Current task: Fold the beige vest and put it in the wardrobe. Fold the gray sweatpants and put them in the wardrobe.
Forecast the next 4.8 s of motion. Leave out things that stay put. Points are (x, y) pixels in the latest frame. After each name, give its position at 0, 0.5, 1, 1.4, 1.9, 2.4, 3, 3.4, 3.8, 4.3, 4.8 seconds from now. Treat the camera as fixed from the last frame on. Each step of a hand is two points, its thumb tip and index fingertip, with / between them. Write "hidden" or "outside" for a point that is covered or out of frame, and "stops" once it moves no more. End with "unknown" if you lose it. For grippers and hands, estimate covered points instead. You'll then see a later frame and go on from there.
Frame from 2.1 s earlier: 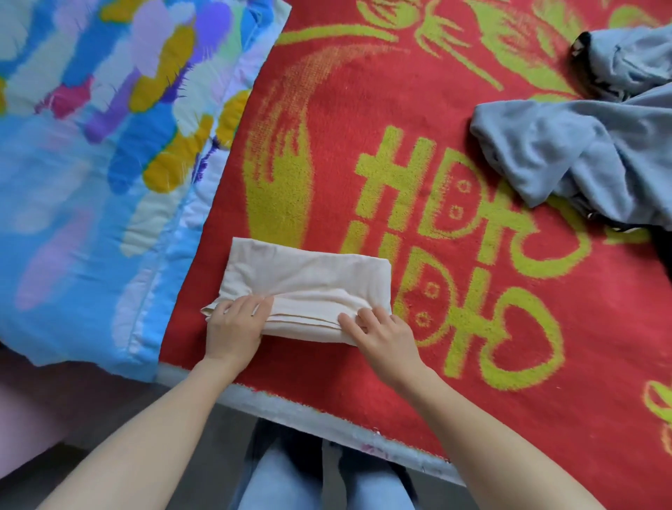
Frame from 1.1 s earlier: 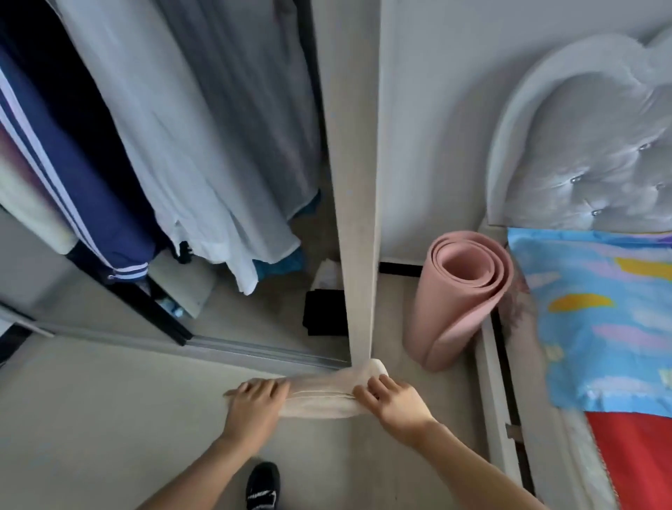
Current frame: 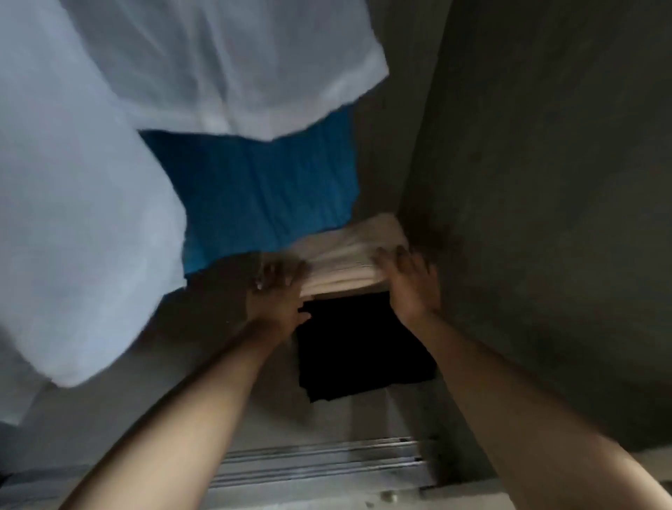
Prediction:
folded beige vest: (338, 259) (364, 253) (364, 253) (364, 253) hidden hidden hidden hidden hidden hidden hidden
left hand: (308, 309)/(304, 259) (311, 356)/(312, 320) outside/(443, 453) unknown
right hand: (391, 284)/(379, 251) (393, 351)/(389, 306) outside/(662, 405) unknown

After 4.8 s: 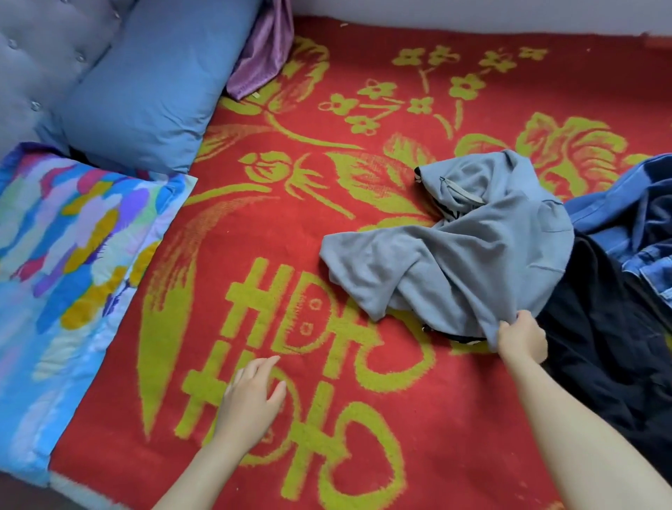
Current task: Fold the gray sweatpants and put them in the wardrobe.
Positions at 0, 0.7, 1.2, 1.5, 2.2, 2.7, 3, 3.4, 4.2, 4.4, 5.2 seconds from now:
gray sweatpants: (472, 252) (419, 318) outside (202, 482) (317, 478) outside outside (206, 505) outside (233, 503) (219, 473)
left hand: (282, 372)/(276, 345) (316, 496)/(301, 401) outside outside unknown
right hand: (505, 324)/(512, 326) (444, 439)/(444, 442) outside outside outside outside outside outside outside outside outside

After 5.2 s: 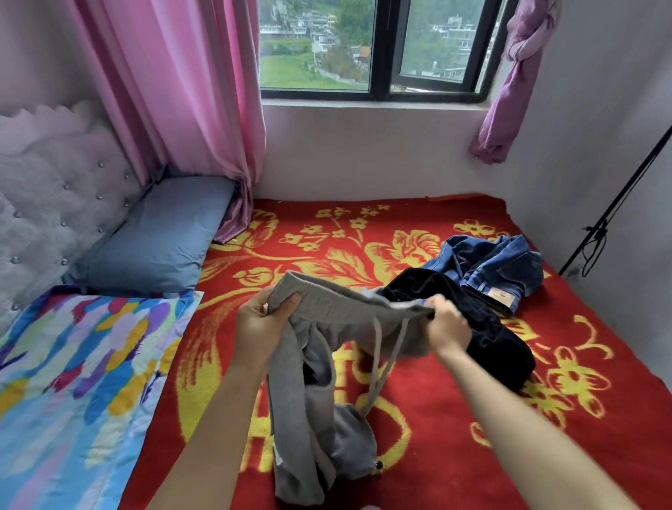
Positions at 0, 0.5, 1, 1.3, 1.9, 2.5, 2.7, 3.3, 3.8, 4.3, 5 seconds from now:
gray sweatpants: (320, 373) (476, 211) (482, 331) (396, 383) (160, 381) (154, 401) (154, 401) (197, 400) (202, 409) (199, 415) (202, 411)
left hand: (297, 293)/(300, 285) (450, 67)/(452, 47) (428, 245)/(431, 238) (306, 324)/(305, 318) outside (131, 472)/(104, 451) (204, 477)/(188, 446) (289, 487)/(286, 449) (266, 485)/(266, 445) (237, 499)/(241, 482) (249, 420)/(251, 417)
right hand: (435, 314)/(429, 305) outside (578, 163)/(571, 150) (424, 256)/(416, 251) outside (228, 418)/(235, 400) (309, 445)/(316, 427) (352, 429)/(353, 436) (360, 473)/(372, 459) (388, 457)/(398, 465) (372, 409)/(371, 420)

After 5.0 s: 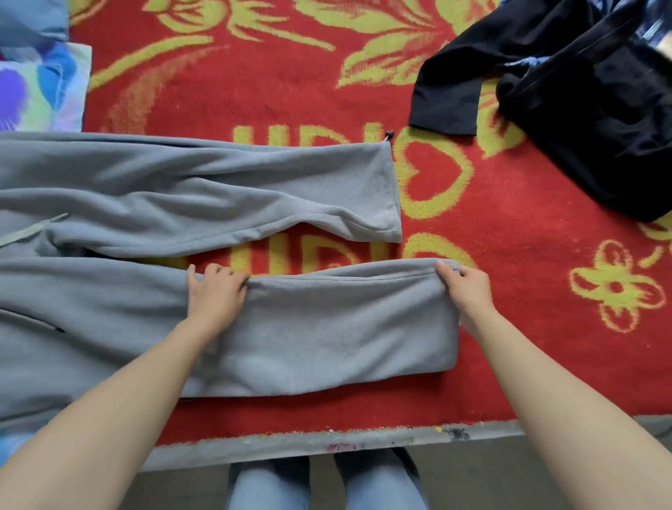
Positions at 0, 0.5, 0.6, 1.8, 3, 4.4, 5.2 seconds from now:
gray sweatpants: (163, 268) (190, 264) (193, 266) (167, 262) (233, 227) (122, 276) (78, 325)
left hand: (241, 281)/(244, 273) (299, 351)/(279, 314) (312, 389)/(299, 343) (242, 253)/(235, 219) (211, 132)/(209, 116) outside outside
right hand: (435, 262)/(432, 277) (425, 325)/(454, 315) (418, 350)/(448, 334) (407, 227)/(400, 221) (457, 119)/(455, 116) (212, 175)/(185, 138) (209, 290)/(209, 280)

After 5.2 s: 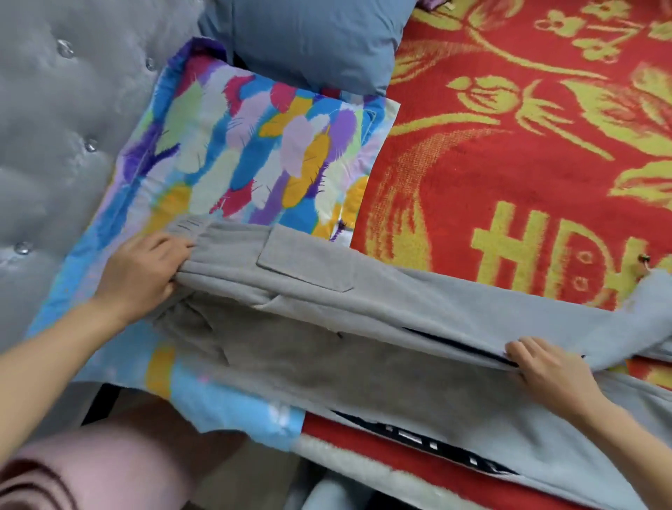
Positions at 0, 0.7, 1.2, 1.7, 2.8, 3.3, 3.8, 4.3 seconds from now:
gray sweatpants: (383, 342) (391, 367) (402, 366) (424, 371) (436, 371) (506, 393) (521, 403) (523, 416)
left hand: (171, 270)/(184, 249) (256, 374)/(247, 338) (454, 405)/(477, 368) (482, 430)/(502, 401) (476, 468)/(495, 445) (455, 434)/(451, 393) (442, 459)/(465, 418) (397, 484)/(423, 440)
right hand: (512, 362)/(516, 353) (557, 426)/(563, 406) (645, 439)/outside (636, 489)/outside outside outside outside outside

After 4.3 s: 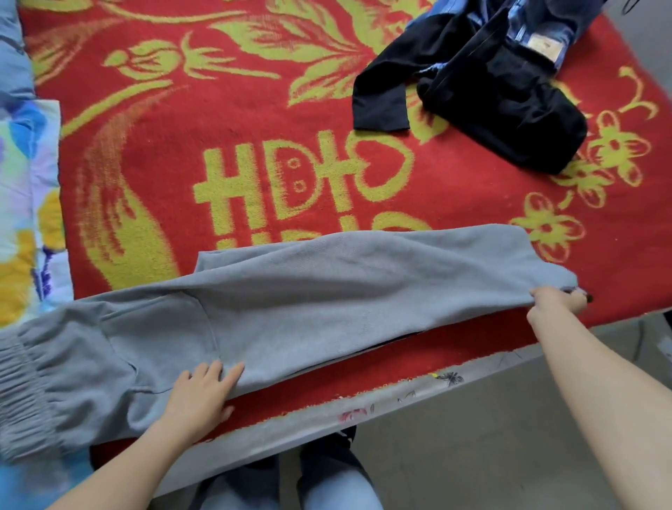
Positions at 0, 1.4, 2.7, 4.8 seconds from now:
gray sweatpants: (284, 313) (355, 308) (344, 274) (157, 342)
left hand: (210, 444)/(225, 390) (461, 157)/(426, 147) (398, 352)/(418, 318) (282, 426)/(277, 410)
right hand: (538, 284)/(557, 275) (485, 287)/(482, 279) (517, 279)/(516, 281) (152, 394)/(155, 340)

